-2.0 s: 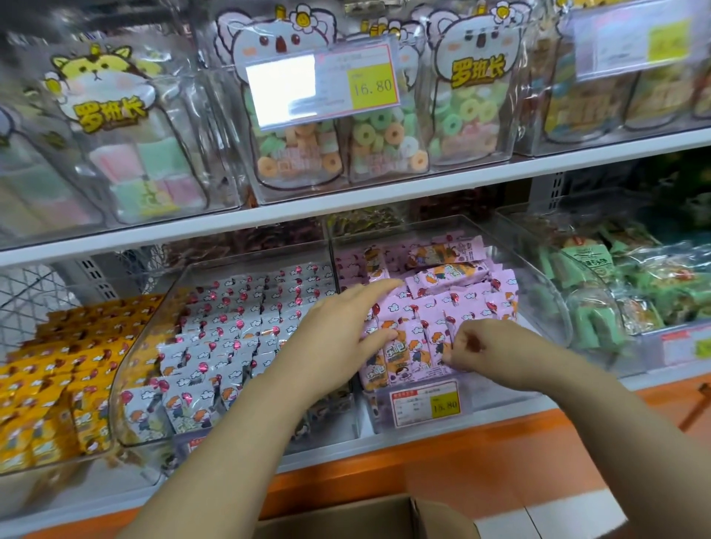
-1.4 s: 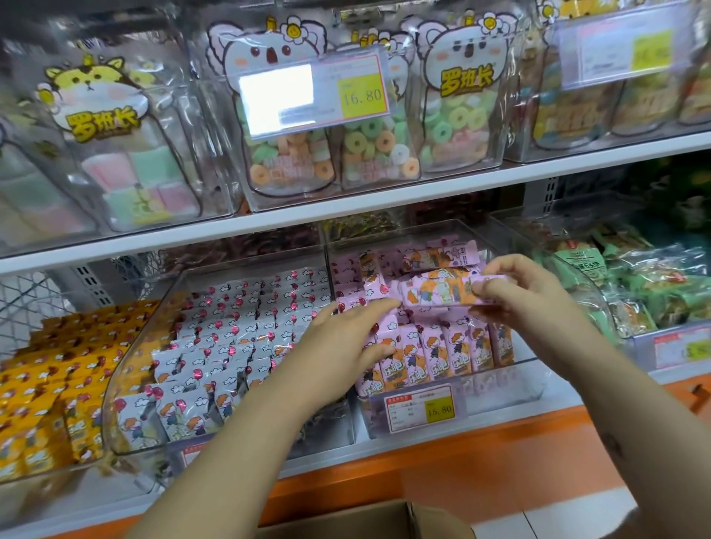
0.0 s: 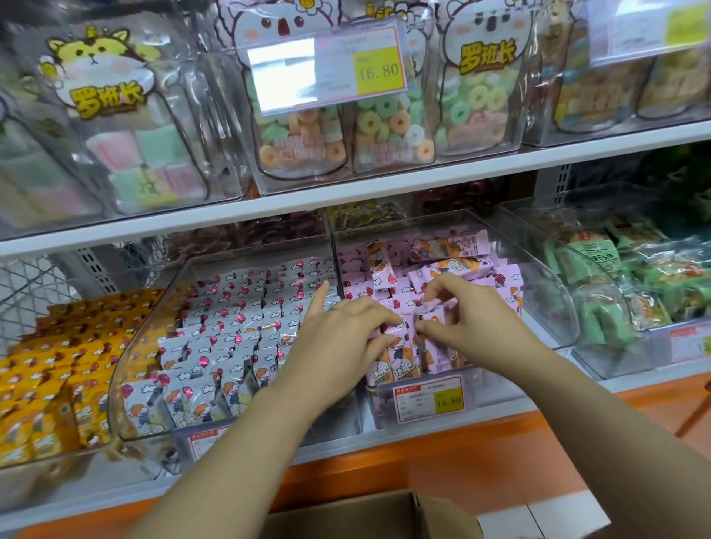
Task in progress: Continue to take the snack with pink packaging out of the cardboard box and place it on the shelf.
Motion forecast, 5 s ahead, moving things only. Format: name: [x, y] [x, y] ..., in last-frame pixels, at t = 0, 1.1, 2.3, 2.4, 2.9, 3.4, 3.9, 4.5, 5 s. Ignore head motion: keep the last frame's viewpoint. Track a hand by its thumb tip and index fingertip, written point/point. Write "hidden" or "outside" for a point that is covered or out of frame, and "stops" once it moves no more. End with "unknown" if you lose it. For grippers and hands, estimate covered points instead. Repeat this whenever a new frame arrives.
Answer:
pink snack packet: [447, 247] [447, 247] [447, 247] [447, 247] [485, 236] [589, 236] [575, 246] [549, 306] hidden
left hand: [403, 327]/[408, 307] [404, 267]/[371, 276] [463, 333]/[452, 322] [456, 289]/[448, 283] [465, 248]/[456, 225] [511, 281]/[501, 263] [503, 307]/[509, 281] [505, 309]/[503, 285] [399, 382]/[411, 366]
right hand: [414, 321]/[424, 301] [441, 277]/[422, 245] [469, 337]/[460, 318] [481, 300]/[470, 282] [525, 254]/[515, 224] [532, 260]/[535, 218] [532, 266]/[529, 217] [520, 301]/[506, 280] [445, 390]/[435, 372]

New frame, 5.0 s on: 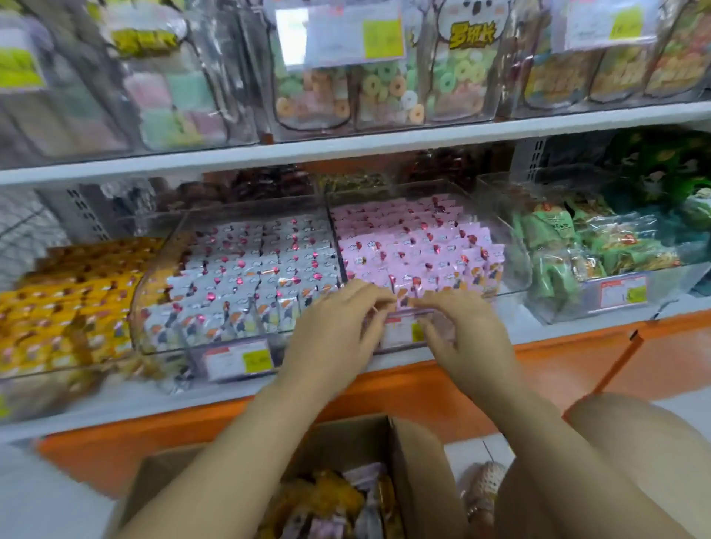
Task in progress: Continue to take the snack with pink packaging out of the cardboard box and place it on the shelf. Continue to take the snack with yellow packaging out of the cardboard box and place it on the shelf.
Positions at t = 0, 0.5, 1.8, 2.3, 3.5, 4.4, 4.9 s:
yellow snack packet: hidden hidden [256, 515] [274, 529] [90, 485] outside [44, 340]
bunch of yellow snack packets: hidden hidden [303, 509] [306, 507] [164, 416] outside [78, 310]
yellow snack packet: hidden hidden hidden hidden [245, 481] [80, 351] [140, 360]
left hand: [384, 308]/[394, 297] [239, 483]/[246, 461] [265, 519]/[258, 510] [277, 512]/[272, 496] [118, 440]/[102, 401] outside [75, 330]/[73, 304]
right hand: [420, 317]/[412, 306] [323, 500]/[312, 463] [295, 517]/[307, 476] [298, 523]/[300, 486] [147, 440]/[141, 384] outside [38, 315]/[28, 265]

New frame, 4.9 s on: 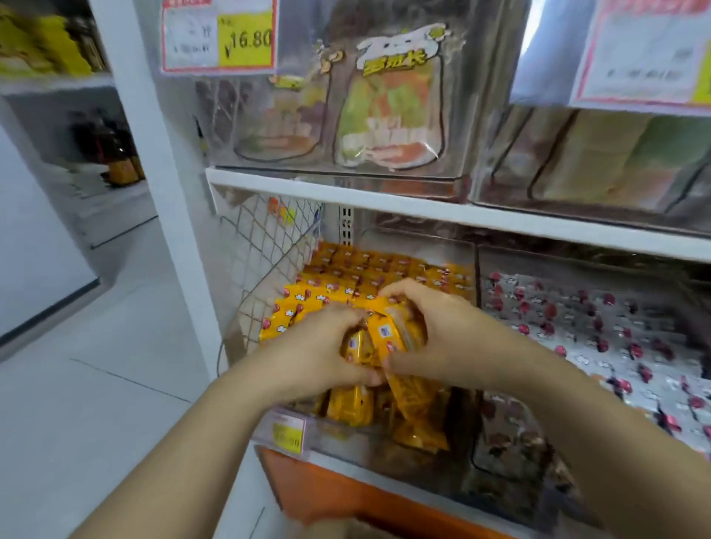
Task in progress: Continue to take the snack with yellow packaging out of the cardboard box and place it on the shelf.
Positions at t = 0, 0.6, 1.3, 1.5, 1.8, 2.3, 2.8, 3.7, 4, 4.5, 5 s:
yellow snack packet: [354, 378] [354, 409] [341, 407] [350, 402] [347, 400] [367, 381] [369, 393] [358, 378] [359, 385] hidden hidden
bunch of yellow snack packets: [402, 361] [440, 407] [437, 411] [436, 409] [425, 411] [423, 396] [418, 375] [426, 429] [426, 429] [450, 405] [488, 364]
yellow snack packet: [420, 431] [393, 460] stops
left hand: [387, 379]/[386, 344] [341, 399]/[366, 379] [324, 379]/[358, 345] [332, 380]/[370, 338] [334, 374]/[362, 336] [362, 360]/[381, 319] [387, 358]/[378, 337] [378, 336]/[359, 319] [361, 365]/[365, 340] [421, 409]/[425, 395] [402, 390]/[412, 381]
right hand: [375, 360]/[368, 288] [421, 395]/[426, 332] [413, 370]/[441, 340] [430, 368]/[418, 347] [394, 382]/[391, 310] [391, 396]/[396, 312] [394, 382]/[400, 293] [382, 355]/[376, 313] [377, 369]/[389, 339] [437, 373]/[442, 315] [489, 327]/[517, 301]

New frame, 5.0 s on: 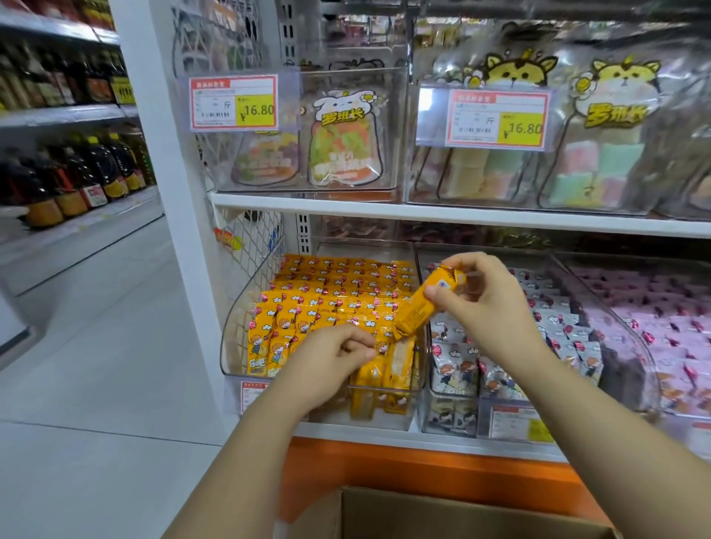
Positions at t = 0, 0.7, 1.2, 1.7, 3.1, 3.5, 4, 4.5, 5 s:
bunch of yellow snack packets: [427, 301] [444, 310] [470, 317] [467, 313] [440, 319] [407, 340] [403, 335] [387, 348] [381, 377]
yellow snack packet: [367, 391] [361, 390] [360, 394] [360, 399] [363, 398] [352, 390] [333, 359] [335, 367] [344, 338]
left hand: [374, 348]/[380, 341] [361, 333]/[374, 328] [422, 360]/[397, 331] [373, 358]/[392, 342] [386, 346]/[393, 337] [357, 376]/[354, 360] [322, 334]/[339, 325] [340, 354]/[346, 353] [336, 357]/[347, 330]
right hand: [427, 287]/[440, 265] [437, 293]/[454, 276] [469, 297]/[479, 287] [465, 292]/[478, 279] [452, 311]/[461, 275] [412, 347]/[407, 309] [404, 333]/[405, 314] [375, 345]/[377, 313] [371, 359]/[372, 328]

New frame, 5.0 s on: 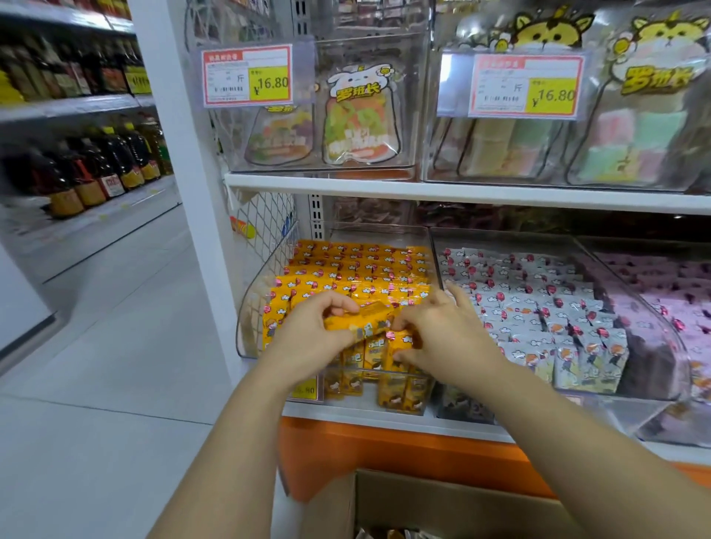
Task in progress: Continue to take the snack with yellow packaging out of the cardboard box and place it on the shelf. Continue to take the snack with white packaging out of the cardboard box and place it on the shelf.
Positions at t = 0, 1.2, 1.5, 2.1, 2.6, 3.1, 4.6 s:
bunch of yellow snack packets: [397, 361] [388, 374] stops
yellow snack packet: [360, 321] [375, 380] stops
left hand: [352, 340]/[363, 313] [371, 353]/[381, 328] [412, 479]/[426, 466] outside outside outside/[385, 525] outside/[441, 523]
right hand: [386, 343]/[387, 313] [419, 390]/[402, 373] [484, 533]/[465, 510] outside outside outside/[477, 538] outside/[460, 531]

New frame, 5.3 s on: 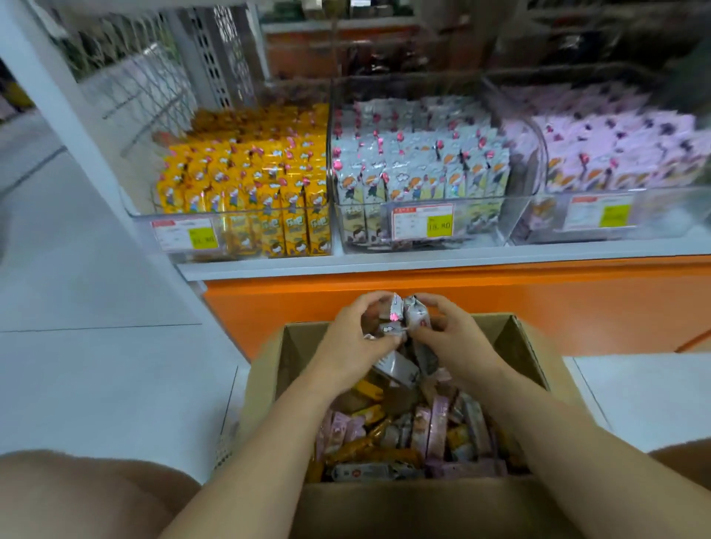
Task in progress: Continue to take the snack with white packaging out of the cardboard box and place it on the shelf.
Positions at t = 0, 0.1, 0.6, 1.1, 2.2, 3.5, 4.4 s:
bunch of white snack packets: [390, 333] [401, 322] [495, 110] [422, 83] [440, 127] [405, 116] [421, 107]
white snack packet: [419, 325] [430, 307] [544, 96] [454, 80] [516, 118] [471, 172] [473, 174]
left hand: [404, 336]/[396, 292] [418, 320]/[412, 273] [497, 148]/[522, 36] [425, 110]/[435, 27] [442, 118]/[437, 100] [446, 163]/[453, 137] [426, 129]/[439, 105]
right hand: [408, 323]/[407, 293] [417, 307]/[418, 274] [512, 114]/[540, 35] [436, 100]/[450, 43] [519, 113]/[531, 52] [470, 167]/[471, 149] [472, 161]/[461, 138]

